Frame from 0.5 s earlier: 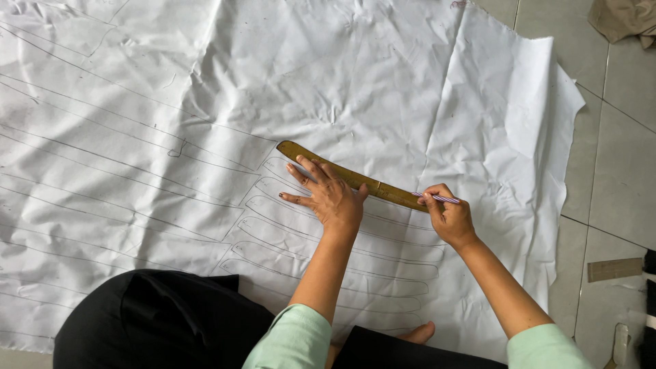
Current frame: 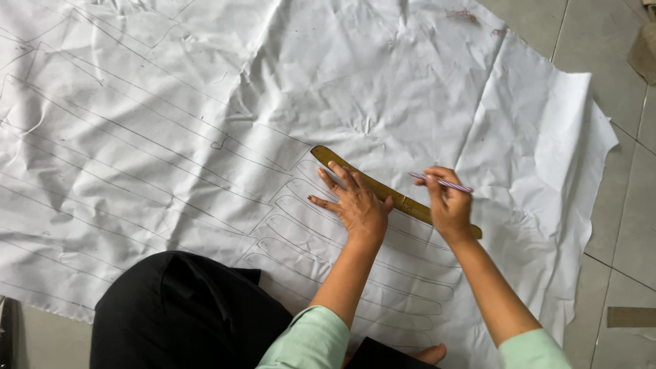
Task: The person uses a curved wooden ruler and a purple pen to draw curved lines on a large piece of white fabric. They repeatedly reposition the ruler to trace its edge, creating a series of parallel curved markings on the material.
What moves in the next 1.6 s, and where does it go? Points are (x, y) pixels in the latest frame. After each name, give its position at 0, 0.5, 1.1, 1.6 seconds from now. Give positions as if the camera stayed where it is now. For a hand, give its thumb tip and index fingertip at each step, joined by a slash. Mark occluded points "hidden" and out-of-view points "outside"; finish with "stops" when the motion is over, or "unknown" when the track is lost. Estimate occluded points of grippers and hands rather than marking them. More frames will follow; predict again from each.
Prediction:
purple striped pen: (443, 182) (335, 153) stops
left hand: (389, 200)/(345, 171) (363, 189)/(346, 166) stops
right hand: (431, 175)/(424, 172) (322, 149)/(316, 150) stops

